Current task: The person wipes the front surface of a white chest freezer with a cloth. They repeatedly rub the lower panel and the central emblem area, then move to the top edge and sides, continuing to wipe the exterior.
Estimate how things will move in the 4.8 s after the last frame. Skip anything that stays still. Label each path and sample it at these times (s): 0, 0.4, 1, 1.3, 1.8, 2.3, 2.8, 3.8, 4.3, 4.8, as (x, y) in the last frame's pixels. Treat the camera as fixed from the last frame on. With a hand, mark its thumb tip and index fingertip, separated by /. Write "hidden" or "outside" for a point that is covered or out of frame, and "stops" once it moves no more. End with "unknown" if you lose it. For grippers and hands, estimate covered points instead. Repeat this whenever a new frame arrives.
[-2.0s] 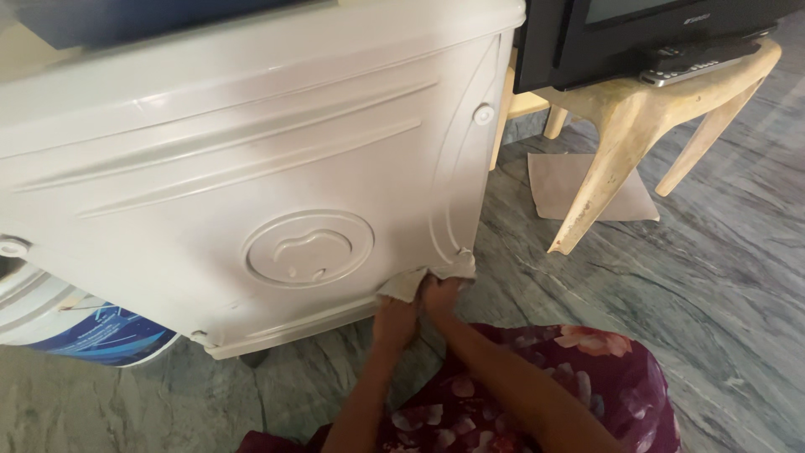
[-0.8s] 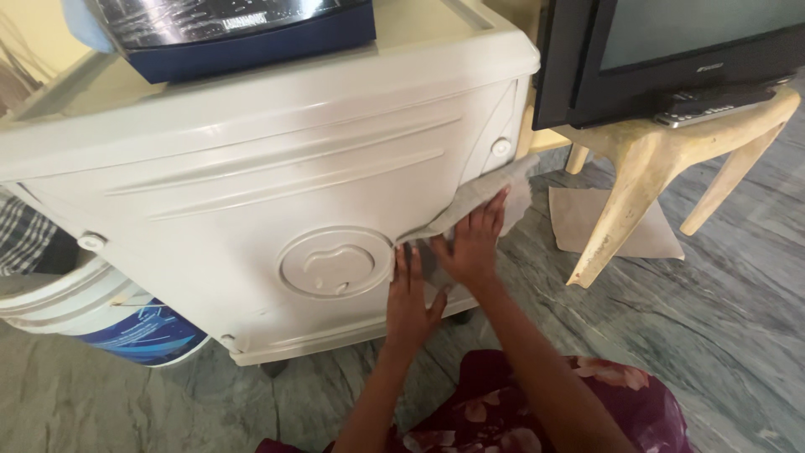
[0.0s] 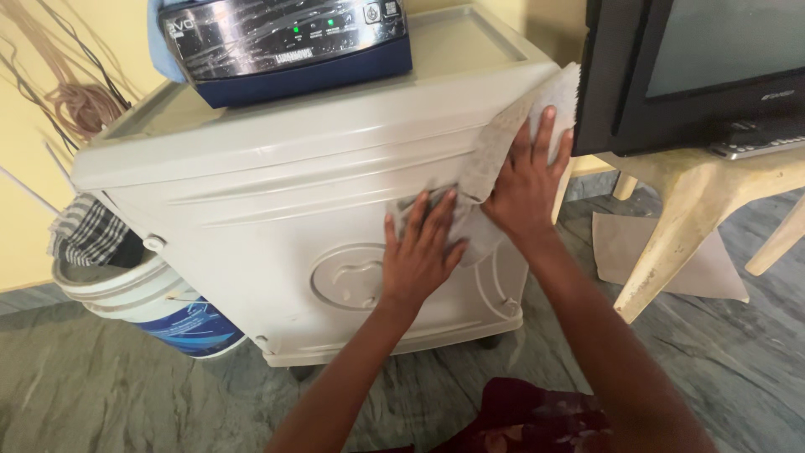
light grey cleaning cloth: (493, 170) (464, 148) (142, 178) (166, 179) (427, 125) (362, 137) (117, 174) (439, 124) (320, 152) (132, 218)
left hand: (466, 238)/(451, 197) (394, 180)/(411, 144) (39, 167)/(43, 137) (154, 175)/(106, 126) (428, 113)/(390, 78) (360, 155)/(314, 95) (133, 187)/(67, 132) (475, 185)/(470, 111) (336, 219)/(335, 175) (164, 260)/(129, 226)
right hand: (477, 170)/(503, 132) (467, 124)/(513, 71) (156, 189)/(162, 119) (186, 186)/(183, 117) (442, 111)/(462, 71) (375, 150)/(380, 75) (147, 185)/(130, 125) (493, 158)/(486, 128) (376, 207)/(348, 178) (181, 228)/(139, 215)

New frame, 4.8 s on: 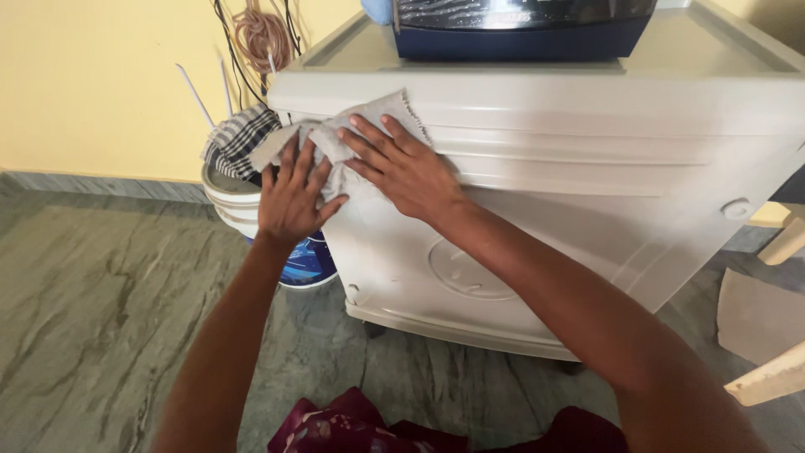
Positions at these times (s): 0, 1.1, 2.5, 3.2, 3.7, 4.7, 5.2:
light grey cleaning cloth: (337, 154) (663, 190) (604, 240) (448, 234) (382, 286) (533, 348) (648, 254)
left hand: (347, 199)/(327, 159) (630, 227)/(664, 168) (572, 288)/(590, 237) (435, 263)/(433, 218) (377, 313)/(373, 280) (487, 363)/(525, 352) (626, 282)/(634, 238)
right hand: (379, 175)/(347, 153) (662, 229)/(664, 195) (617, 287)/(607, 245) (455, 267)/(451, 226) (408, 307)/(390, 286) (582, 355)/(543, 356) (663, 266)/(665, 243)

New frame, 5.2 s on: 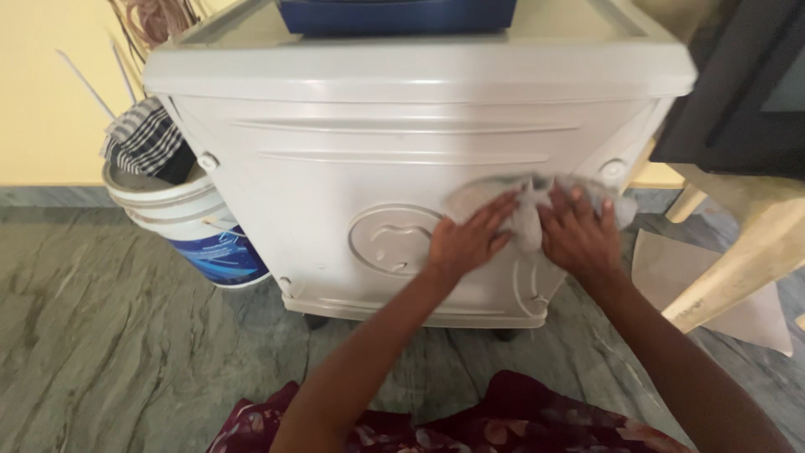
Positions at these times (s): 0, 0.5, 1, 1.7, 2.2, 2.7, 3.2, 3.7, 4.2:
light grey cleaning cloth: (531, 211) (584, 134) (536, 249) (492, 299) (454, 217) (346, 239) (426, 282) (448, 278) (485, 230)
left hand: (513, 239)/(517, 198) (552, 161)/(585, 107) (511, 268)/(530, 239) (469, 313)/(482, 291) (433, 251)/(431, 217) (354, 265)/(319, 248) (434, 316)/(418, 299) (460, 314)/(447, 290) (470, 281)/(459, 241)
right hand: (545, 221)/(545, 200) (554, 147)/(635, 99) (519, 253)/(572, 237) (471, 309)/(516, 291) (432, 228)/(473, 195) (342, 257)/(327, 235) (432, 294)/(428, 281) (455, 285)/(451, 272) (498, 244)/(499, 213)

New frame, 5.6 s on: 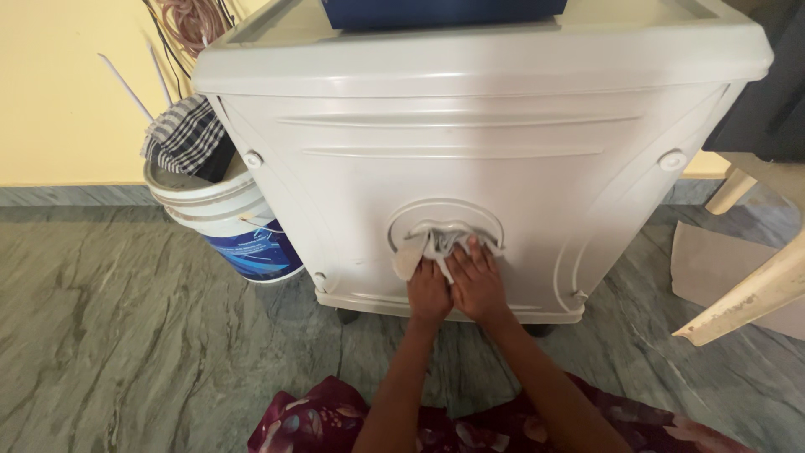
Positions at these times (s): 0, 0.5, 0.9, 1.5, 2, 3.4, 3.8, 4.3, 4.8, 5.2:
left hand: (452, 274)/(441, 251) (452, 269)/(440, 248) (457, 269)/(447, 251) (455, 270)/(446, 250) (454, 269)/(446, 254) (448, 274)/(425, 241) (446, 262)/(436, 235) (445, 262)/(433, 235) (453, 263)/(441, 235) (460, 271)/(442, 242)
right hand: (456, 277)/(449, 253) (459, 273)/(459, 246) (463, 272)/(465, 248) (464, 273)/(465, 251) (460, 278)/(465, 260) (455, 282)/(463, 260) (464, 270)/(466, 249) (464, 269)/(466, 250) (462, 267)/(469, 249) (461, 280)/(462, 258)

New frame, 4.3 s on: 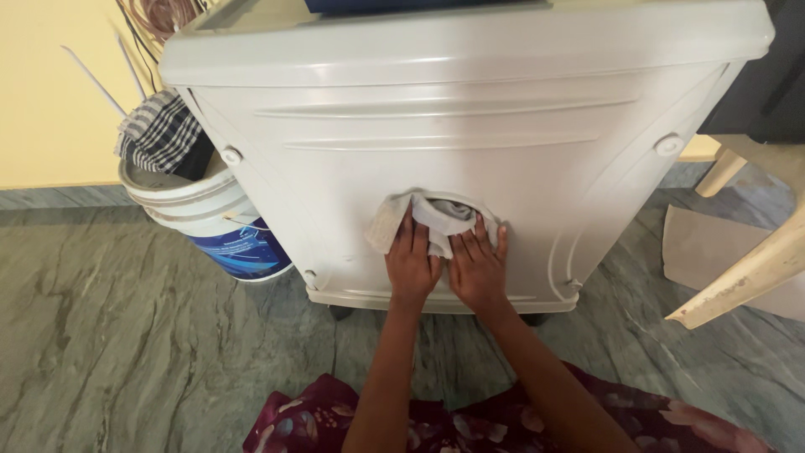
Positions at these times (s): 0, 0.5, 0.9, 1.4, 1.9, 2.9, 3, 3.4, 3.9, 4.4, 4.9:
light grey cleaning cloth: (431, 220) (441, 223) (438, 234) (439, 240) (439, 247) (442, 255) (442, 250) (440, 252) (439, 248) (439, 242) (439, 231)
left hand: (435, 251)/(423, 223) (444, 251)/(431, 222) (451, 259)/(432, 230) (455, 264)/(438, 242) (453, 266)/(433, 238) (453, 270)/(433, 242) (454, 267)/(435, 241) (450, 269)/(435, 241) (450, 271)/(433, 243) (449, 263)/(431, 239) (450, 257)/(432, 238)
right hand: (455, 257)/(457, 238) (454, 255)/(460, 236) (452, 268)/(453, 246) (448, 272)/(454, 243) (449, 272)/(453, 249) (446, 278)/(449, 253) (448, 276)/(452, 249) (445, 275)/(447, 251) (444, 274)/(447, 248) (445, 268)/(455, 241) (449, 261)/(458, 236)

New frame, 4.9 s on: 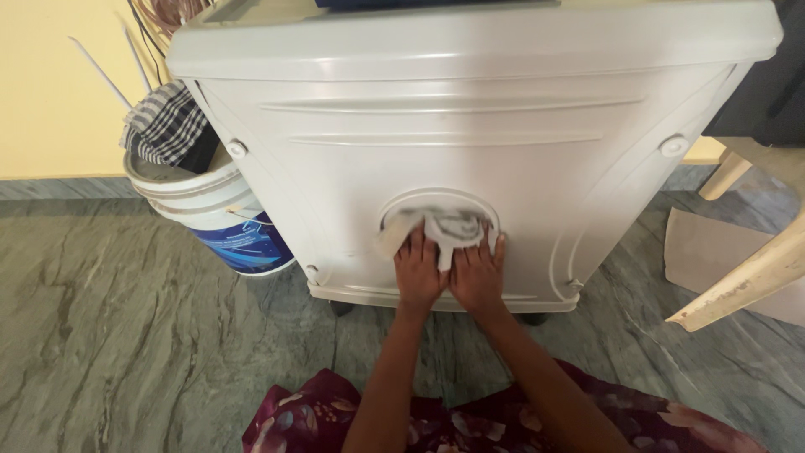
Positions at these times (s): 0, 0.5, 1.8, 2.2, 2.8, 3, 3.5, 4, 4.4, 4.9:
light grey cleaning cloth: (440, 230) (438, 226) (441, 250) (442, 239) (444, 244) (453, 230) (444, 202) (466, 212) (453, 209) (460, 211)
left hand: (451, 257)/(433, 238) (447, 253)/(432, 236) (451, 266)/(436, 238) (454, 262)/(434, 234) (455, 266)/(435, 243) (469, 259)/(453, 239) (447, 235)/(420, 194) (486, 259)/(484, 212) (458, 247)/(440, 204) (484, 244)/(492, 215)
right hand: (450, 261)/(459, 236) (451, 260)/(456, 239) (449, 271)/(453, 248) (446, 270)/(456, 240) (452, 272)/(457, 249) (470, 263)/(482, 235) (462, 238)/(474, 205) (485, 244)/(501, 221) (470, 249)/(490, 202) (487, 251)/(500, 238)

